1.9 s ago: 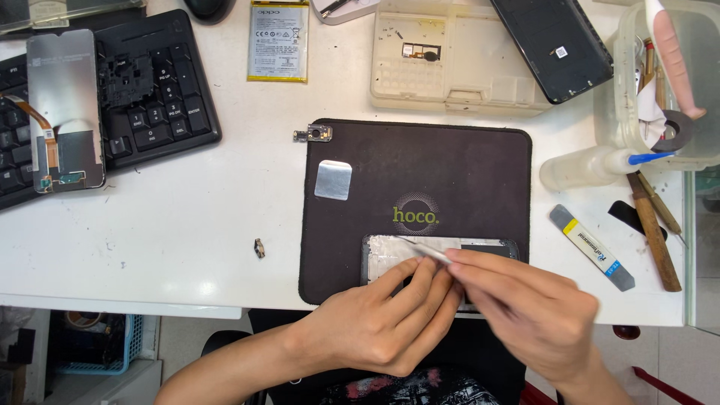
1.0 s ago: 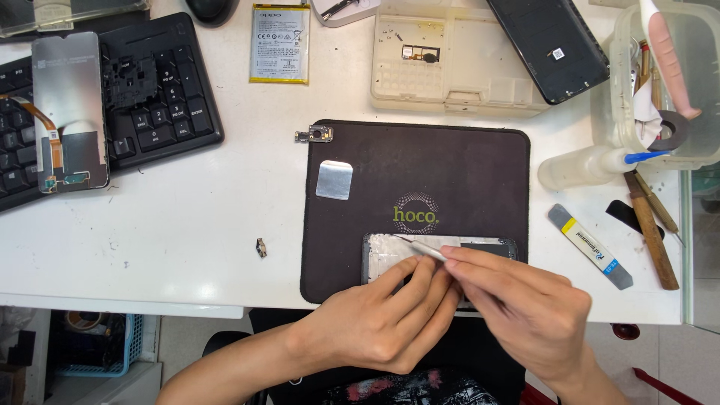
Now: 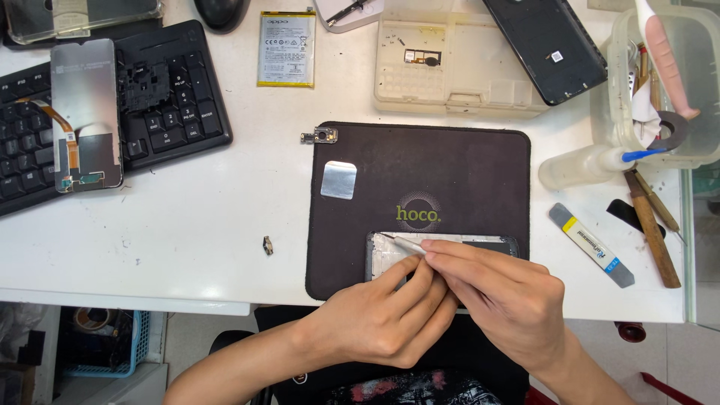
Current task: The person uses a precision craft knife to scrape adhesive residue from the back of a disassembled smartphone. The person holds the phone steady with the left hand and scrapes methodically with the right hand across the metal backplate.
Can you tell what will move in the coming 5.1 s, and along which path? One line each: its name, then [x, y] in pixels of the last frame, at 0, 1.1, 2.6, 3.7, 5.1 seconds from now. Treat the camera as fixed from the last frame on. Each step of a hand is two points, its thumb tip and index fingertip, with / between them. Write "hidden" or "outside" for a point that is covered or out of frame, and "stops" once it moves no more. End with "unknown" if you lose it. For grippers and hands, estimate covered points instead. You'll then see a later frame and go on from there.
silver precision craft knife: [443, 260] [520, 294] [565, 301] [508, 285] [500, 291]
left hand: [437, 307]/[438, 285] [446, 316]/[434, 262] [449, 317]/[440, 277] [441, 311]/[431, 271] [440, 313]/[428, 273]
right hand: [443, 272]/[437, 254] [521, 297]/[521, 282] [569, 305]/[586, 298] [495, 286]/[495, 265] [483, 287]/[487, 265]

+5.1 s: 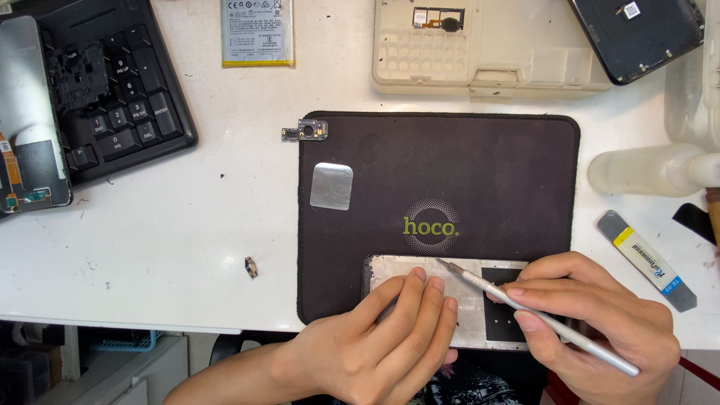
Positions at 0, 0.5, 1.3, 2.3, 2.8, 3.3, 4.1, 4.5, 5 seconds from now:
silver precision craft knife: [537, 315] [544, 318] [547, 316] [545, 315] [548, 318] [531, 319] [528, 320] [515, 319] [528, 323]
right hand: [514, 305]/[521, 280] [519, 305]/[525, 282] [523, 300]/[526, 280] [522, 303]/[528, 285] [520, 298]/[526, 285] [506, 305]/[510, 289] [507, 305]/[508, 291] [497, 309]/[498, 293] [495, 300]/[494, 282]

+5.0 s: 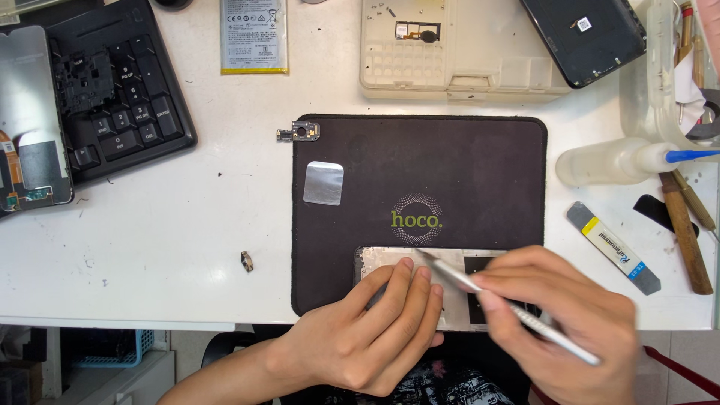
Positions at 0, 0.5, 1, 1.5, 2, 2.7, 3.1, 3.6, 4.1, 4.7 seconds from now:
silver precision craft knife: [507, 305] [517, 306] [492, 303] [460, 300] [459, 294] [471, 300] [473, 298] [455, 292] [481, 292] [460, 286]
right hand: [477, 286]/[476, 269] [486, 285]/[484, 271] [467, 286]/[464, 268] [443, 290]/[441, 269] [445, 291]/[440, 270] [445, 285]/[443, 264] [451, 287]/[446, 264] [437, 292]/[431, 265] [472, 293]/[463, 268] [460, 299]/[447, 268]

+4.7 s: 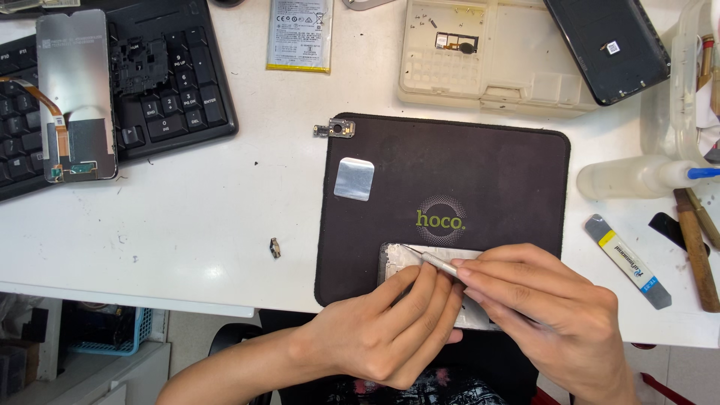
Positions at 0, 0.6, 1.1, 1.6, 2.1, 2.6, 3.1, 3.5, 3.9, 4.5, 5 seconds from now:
silver precision craft knife: [478, 283] [495, 292] [472, 284] [489, 289] [490, 290] [475, 287] [474, 288] [472, 285] [487, 290] [488, 290] [475, 288]

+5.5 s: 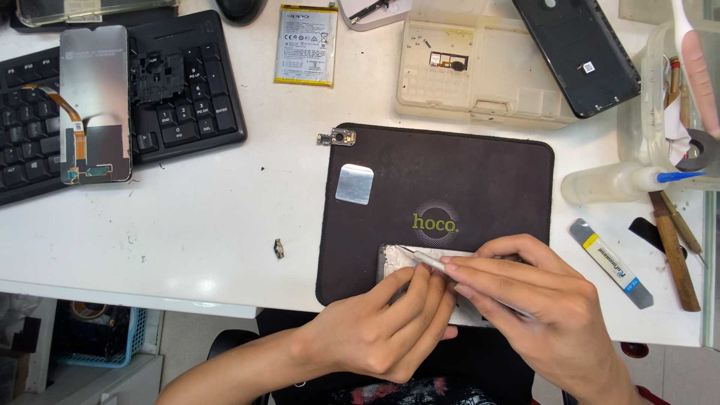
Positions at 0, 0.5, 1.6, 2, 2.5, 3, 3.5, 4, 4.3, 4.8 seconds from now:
silver precision craft knife: [470, 281] [487, 287] [468, 286] [493, 289] [489, 290] [482, 288] [503, 288] stops
right hand: [467, 296]/[456, 260] [471, 296]/[459, 260] [463, 296]/[455, 265] [484, 297]/[479, 265] [479, 299]/[474, 268] [478, 299]/[471, 267] [490, 295]/[487, 266] [493, 295]/[488, 266] [488, 298]/[480, 270] [491, 299]/[478, 267]

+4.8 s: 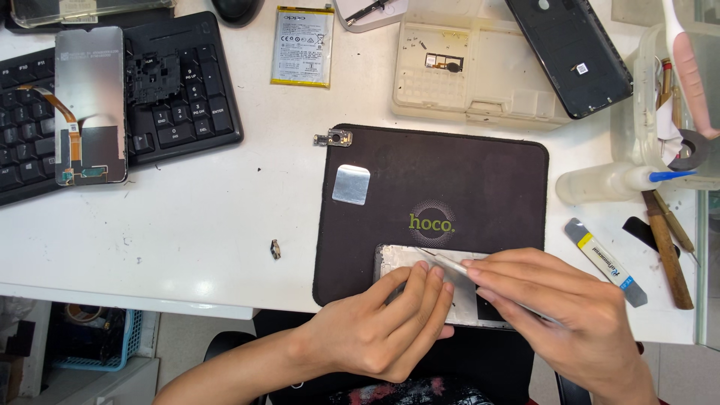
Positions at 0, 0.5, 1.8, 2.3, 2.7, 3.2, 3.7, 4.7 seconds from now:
right hand: [487, 297]/[474, 265] [488, 297]/[473, 266] [480, 290]/[472, 264] [483, 292]/[474, 261] [475, 296]/[462, 263] [487, 292]/[477, 260] [495, 295]/[488, 263] [475, 298]/[470, 269]

